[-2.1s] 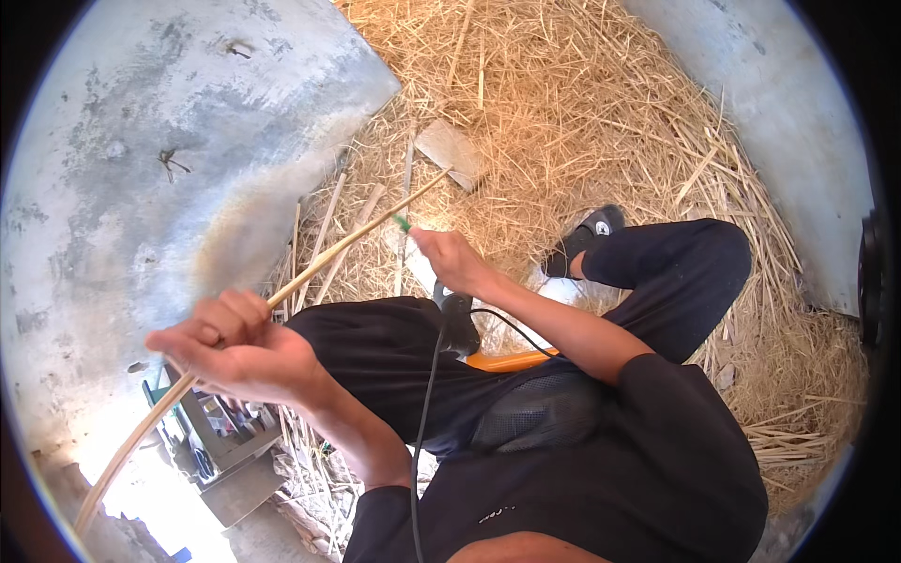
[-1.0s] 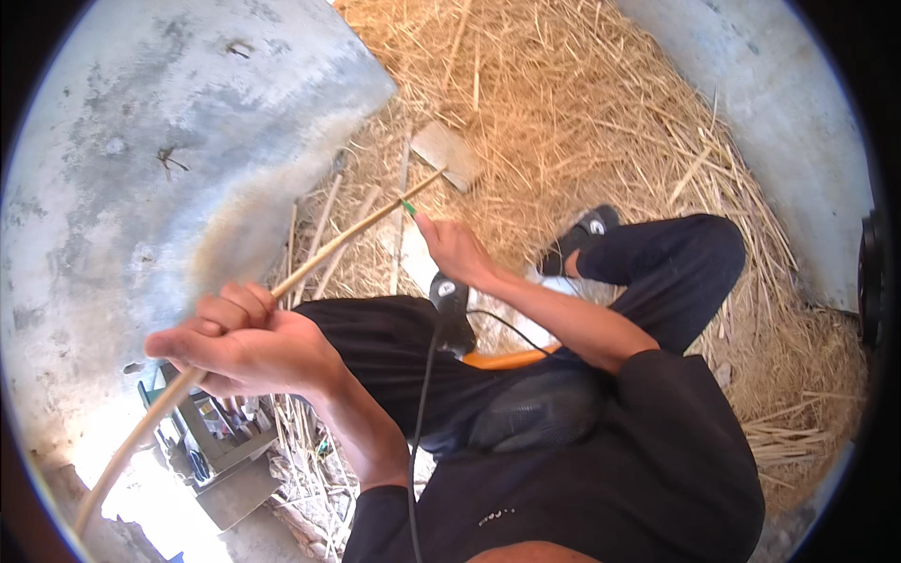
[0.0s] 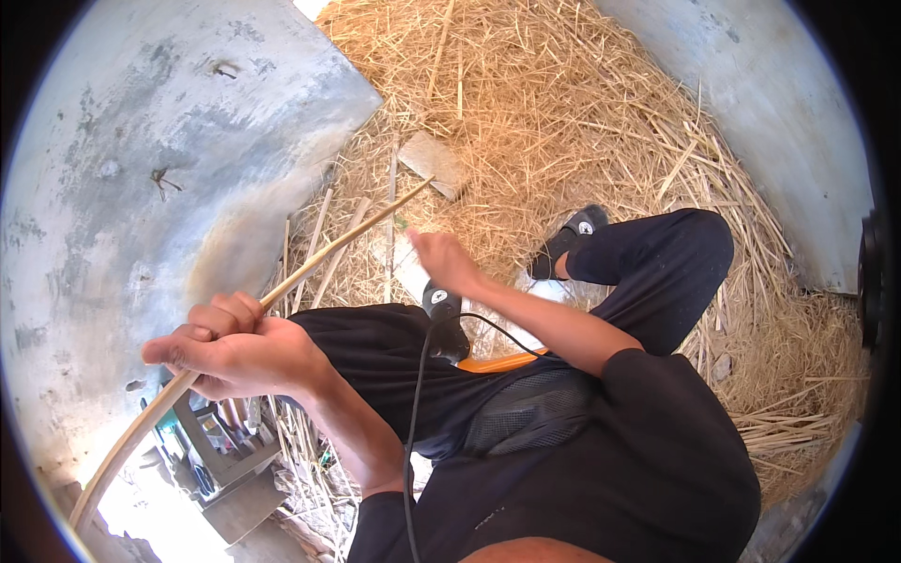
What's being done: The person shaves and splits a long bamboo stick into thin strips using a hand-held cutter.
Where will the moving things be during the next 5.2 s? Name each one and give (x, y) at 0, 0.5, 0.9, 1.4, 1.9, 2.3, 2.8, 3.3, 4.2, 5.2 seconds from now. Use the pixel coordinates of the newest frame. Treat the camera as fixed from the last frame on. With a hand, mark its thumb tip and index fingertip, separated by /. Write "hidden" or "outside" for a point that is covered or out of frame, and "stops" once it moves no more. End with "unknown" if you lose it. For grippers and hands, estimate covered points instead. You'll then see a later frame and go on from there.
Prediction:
long bamboo stick: (273, 297) (270, 303) (274, 302) (269, 300) (274, 295) (260, 296) (260, 291) (259, 287) (257, 294) (251, 286)
green-handled knife: (401, 222) (420, 212) (413, 207) (396, 206) (437, 205) (449, 203) (429, 201) (443, 196) (427, 194) (440, 187)
left hand: (142, 352)/(216, 368) (149, 357)/(218, 362) (149, 361)/(221, 367) (147, 357)/(217, 360) (145, 345)/(218, 361) (139, 345)/(204, 358) (131, 339)/(203, 359) (129, 336)/(200, 356) (132, 339)/(199, 362) (127, 333)/(190, 350)
right hand: (403, 236)/(425, 261) (425, 214)/(444, 244) (422, 213)/(443, 242) (414, 216)/(437, 241) (436, 219)/(441, 220) (450, 219)/(456, 210) (440, 215)/(444, 212) (451, 209)/(458, 208) (436, 207)/(442, 208) (449, 193)/(458, 200)

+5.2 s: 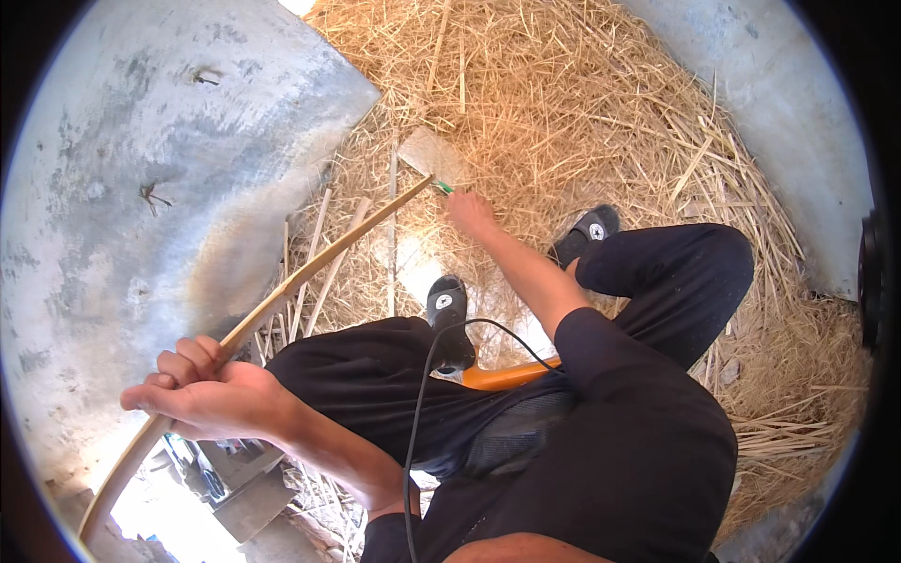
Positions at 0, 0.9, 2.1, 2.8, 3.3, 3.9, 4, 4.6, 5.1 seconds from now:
long bamboo stick: (237, 336) (237, 362) (268, 377) (292, 393) (294, 390) (262, 387) (270, 388) (281, 385) (287, 382)
green-handled knife: (442, 187) (385, 260) (419, 255) (410, 295) (413, 280) (415, 253) (403, 265) (384, 282) (408, 256)
left hand: (119, 400)/(182, 408) (134, 411)/(192, 417) (161, 416)/(225, 421) (180, 426)/(248, 441) (182, 429)/(247, 443) (174, 472)/(233, 434) (183, 475)/(242, 434) (180, 472)/(241, 430) (190, 474)/(251, 429)
right hand: (452, 193)/(462, 200) (401, 259)/(415, 266) (437, 270)/(450, 279) (432, 311)/(443, 314) (434, 300)/(444, 301) (430, 277)/(440, 284) (425, 283)/(435, 288) (412, 304)/(426, 301) (423, 278)/(439, 280)

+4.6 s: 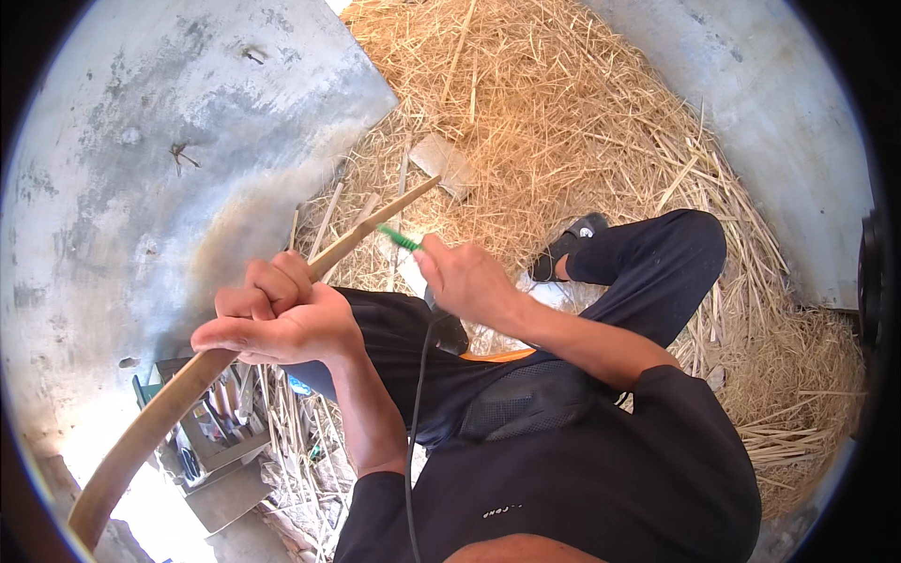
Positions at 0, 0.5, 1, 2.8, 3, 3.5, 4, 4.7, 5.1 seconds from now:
long bamboo stick: (317, 267) (323, 265) (326, 260) (304, 259) (302, 268) (315, 257) (302, 264) (306, 247) (241, 186)
green-handled knife: (400, 239) (421, 223) (414, 208) (446, 204) (420, 218) (460, 199) (428, 174) (430, 211) (427, 170)
left hand: (188, 340)/(261, 317) (199, 343)/(272, 317) (190, 341)/(262, 313) (157, 324)/(224, 325) (163, 336)/(228, 335) (164, 340)/(232, 332) (171, 323)/(235, 329) (191, 266)/(249, 291) (296, 120)/(305, 191)
right hand: (423, 259)/(435, 261) (433, 242)/(445, 248) (430, 221)/(442, 231) (455, 218)/(460, 217) (442, 224)/(447, 224) (466, 209)/(474, 216) (446, 188)/(454, 212) (442, 223)/(457, 238) (444, 190)/(453, 210)

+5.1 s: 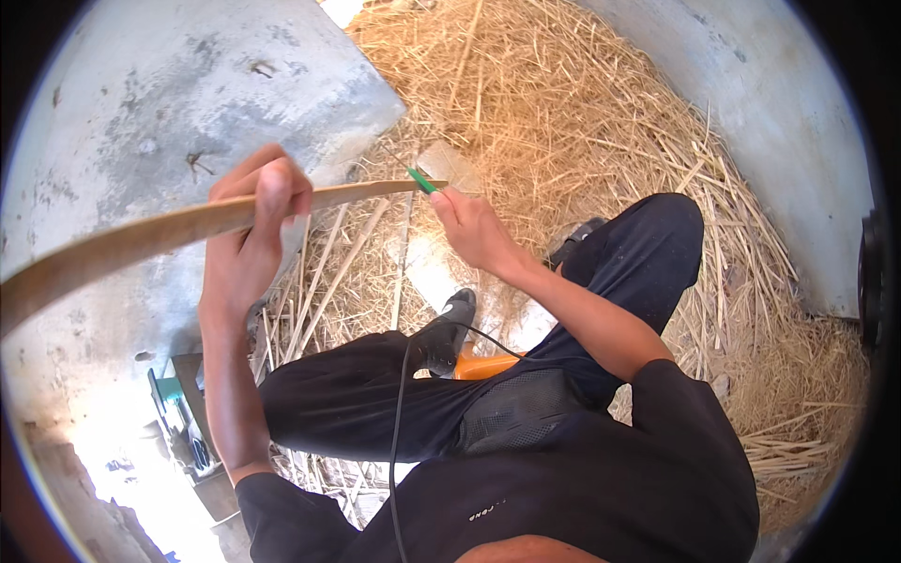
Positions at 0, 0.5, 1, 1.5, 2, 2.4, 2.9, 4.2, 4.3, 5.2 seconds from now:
long bamboo stick: (242, 213) (315, 257) (287, 230) (292, 230) (291, 231) (289, 235) (307, 233) (303, 250) (301, 252) (318, 265)
green-handled knife: (422, 182) (435, 211) (421, 191) (409, 202) (432, 205) (399, 210) (439, 209) (394, 226) (420, 213) (404, 240)
left hand: (281, 160)/(298, 213) (289, 270)/(295, 284) (230, 224)/(263, 251) (234, 224)/(265, 247) (225, 222)/(258, 251) (222, 232)/(257, 252) (235, 231)/(271, 252) (232, 250)/(266, 273) (236, 253)/(270, 275) (260, 275)/(283, 290)
right hand: (437, 201)/(447, 220) (442, 219)/(453, 238) (444, 210)/(448, 230) (431, 215)/(440, 233) (441, 215)/(450, 234) (423, 222)/(429, 240) (434, 220)/(442, 236) (418, 235)/(428, 248) (428, 228)/(437, 244) (424, 247)/(440, 266)

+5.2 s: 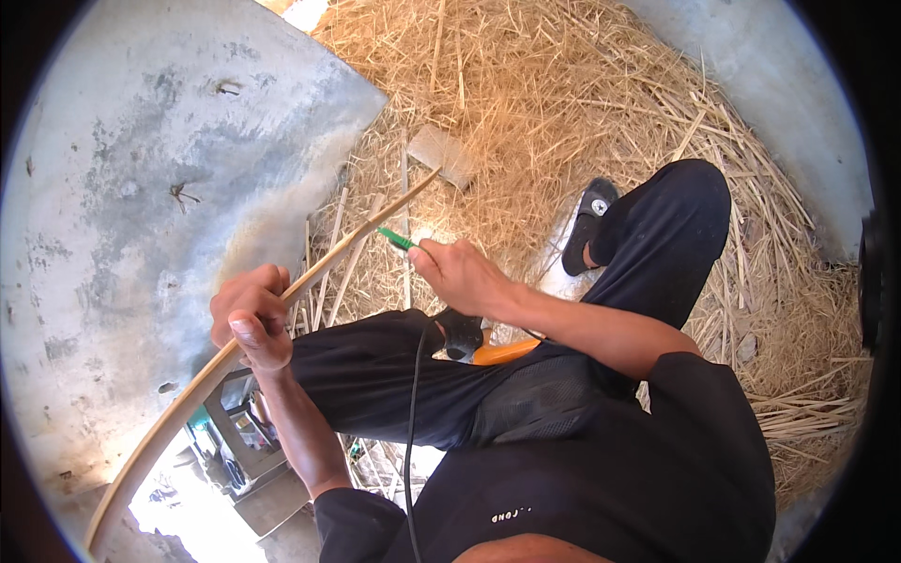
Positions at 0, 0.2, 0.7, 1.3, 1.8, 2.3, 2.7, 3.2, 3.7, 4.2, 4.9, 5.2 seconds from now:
long bamboo stick: (293, 291) (289, 293) (291, 285) (275, 280) (304, 294) (318, 300) (316, 298) (315, 299) (314, 300) (316, 296) (321, 298) (325, 305)
green-handled knife: (396, 239) (404, 222) (396, 232) (455, 184) (413, 241) (427, 228) (422, 222) (403, 244) (431, 215) (413, 224) (419, 214) (432, 195)
left hand: (229, 318)/(266, 320) (229, 311)/(267, 317) (230, 301)/(267, 310) (211, 301)/(259, 297) (249, 316)/(284, 309) (269, 332)/(299, 311) (258, 317)/(293, 311) unknown
right hand: (417, 243)/(439, 260) (421, 238)/(440, 257) (423, 243)/(440, 257) (462, 206)/(479, 210) (426, 233)/(458, 269) (429, 233)/(461, 274) (430, 226)/(459, 267) (429, 228)/(454, 269) (431, 223)/(456, 265) (434, 220)/(458, 258) (434, 213)/(460, 252) (437, 196)/(459, 234)

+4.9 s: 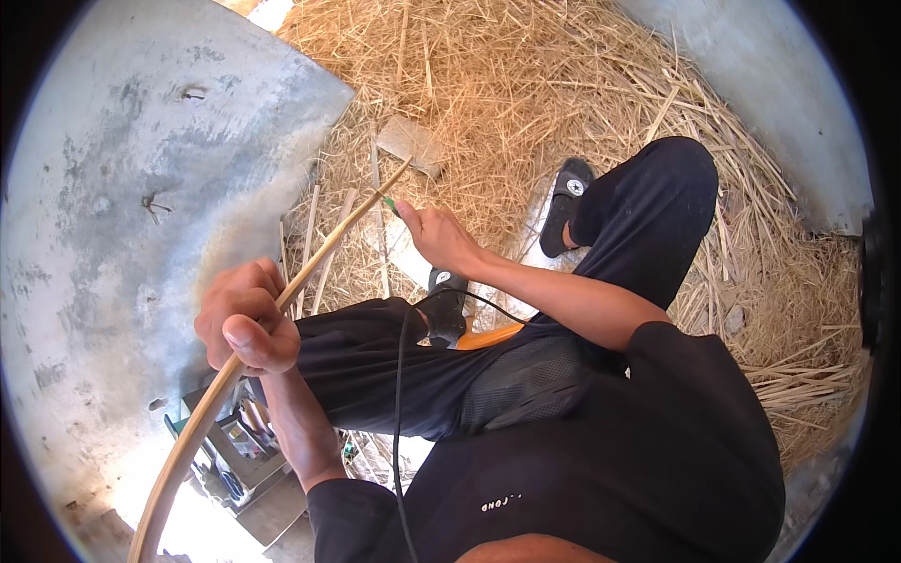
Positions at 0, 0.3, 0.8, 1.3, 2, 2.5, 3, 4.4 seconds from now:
long bamboo stick: (287, 296) (293, 303) (268, 317) (272, 298) (280, 296) (276, 295) (286, 311) (282, 290)
green-handled knife: (390, 204) (402, 185) (413, 171) (375, 210) (388, 213) (392, 196) (442, 195) (391, 197)
left hand: (224, 324)/(262, 314) (224, 332)/(262, 319) (198, 348)/(237, 341) (223, 333)/(265, 323) (231, 337)/(277, 344) (229, 328)/(274, 346) (229, 433)/(259, 388) (227, 356)/(270, 345)
right hand: (405, 202)/(434, 240) (408, 185)/(433, 222) (408, 183)/(426, 196) (395, 205)/(413, 224) (398, 203)/(429, 227) (396, 199)/(418, 215) (447, 191)/(464, 208) (406, 191)/(434, 216)

